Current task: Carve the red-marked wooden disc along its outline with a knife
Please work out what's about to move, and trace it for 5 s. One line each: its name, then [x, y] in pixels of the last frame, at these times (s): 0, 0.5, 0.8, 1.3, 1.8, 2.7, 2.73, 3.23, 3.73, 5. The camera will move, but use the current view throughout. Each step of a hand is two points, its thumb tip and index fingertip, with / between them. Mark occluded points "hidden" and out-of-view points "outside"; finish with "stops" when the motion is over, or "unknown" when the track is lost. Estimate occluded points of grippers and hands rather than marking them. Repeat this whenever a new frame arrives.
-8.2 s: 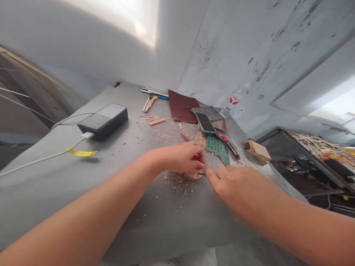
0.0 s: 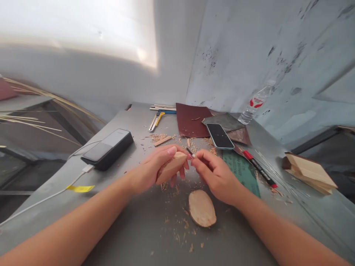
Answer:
red-marked wooden disc: [171, 167] [169, 168] [169, 173] [167, 173] [166, 173] [167, 184] [168, 185] [178, 190] [182, 196] [178, 194]
wooden-handled carving knife: [194, 157] [196, 178] [200, 175] [197, 184] [203, 172] [203, 185] [206, 185] [228, 165] [231, 177] [217, 177]
left hand: [177, 148]/[188, 161] [179, 152]/[180, 154] [179, 147]/[172, 161] [175, 144]/[167, 160] [177, 144]/[166, 159] [187, 156]/[174, 170] [188, 156]/[175, 170] [195, 165]/[185, 174] [193, 173]/[184, 182] [187, 168]/[178, 181]
right hand: [191, 158]/[192, 166] [188, 176]/[182, 181] [191, 176]/[179, 172] [190, 183]/[175, 177] [195, 173]/[182, 166] [197, 188]/[187, 187] [198, 190]/[189, 187] [230, 152]/[228, 171] [217, 171]/[233, 202] [196, 170]/[217, 195]

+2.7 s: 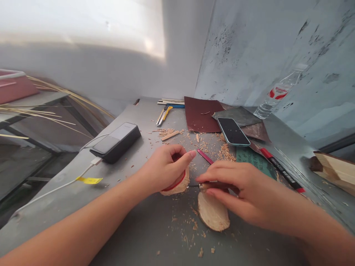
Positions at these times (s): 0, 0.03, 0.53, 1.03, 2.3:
red-marked wooden disc: [176, 182] [176, 182] [188, 189] [192, 195] [188, 193]
wooden-handled carving knife: [217, 185] [220, 186] [256, 164] [260, 181] [239, 178]
left hand: [198, 152]/[184, 166] [199, 152]/[184, 167] [207, 162]/[195, 171] [204, 171]/[195, 180] [197, 166]/[188, 178]
right hand: [209, 189]/[198, 186] [212, 191]/[200, 186] [258, 148]/[256, 172] [245, 172]/[260, 212] [213, 168]/[237, 200]

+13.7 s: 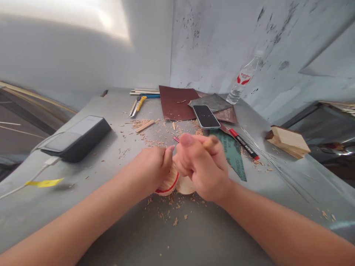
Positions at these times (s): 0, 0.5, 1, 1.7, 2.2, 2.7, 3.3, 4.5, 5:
wooden-handled carving knife: [206, 146] [212, 148] [208, 142] [207, 141] [211, 141] [218, 139] [209, 143] [201, 149] [213, 143]
right hand: [188, 129]/[205, 166] [180, 130]/[207, 167] [183, 133]/[202, 166] [186, 132]/[205, 164] [188, 129]/[207, 162] [195, 126]/[213, 161] [187, 131]/[209, 165] [180, 144]/[202, 168] [182, 141]/[205, 167]

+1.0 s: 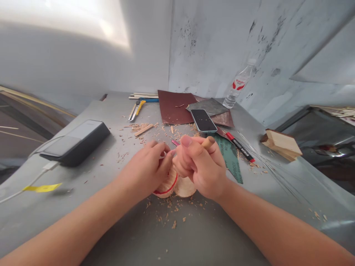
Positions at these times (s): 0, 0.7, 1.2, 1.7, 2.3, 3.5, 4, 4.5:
wooden-handled carving knife: [204, 146] [203, 144] [207, 144] [213, 143] [205, 146] [197, 152] [208, 146] [212, 145]
right hand: [180, 138]/[199, 168] [184, 136]/[202, 166] [185, 134]/[204, 164] [192, 131]/[209, 164] [184, 136]/[205, 167] [177, 148]/[199, 170] [180, 145]/[202, 169] [180, 143]/[201, 169]

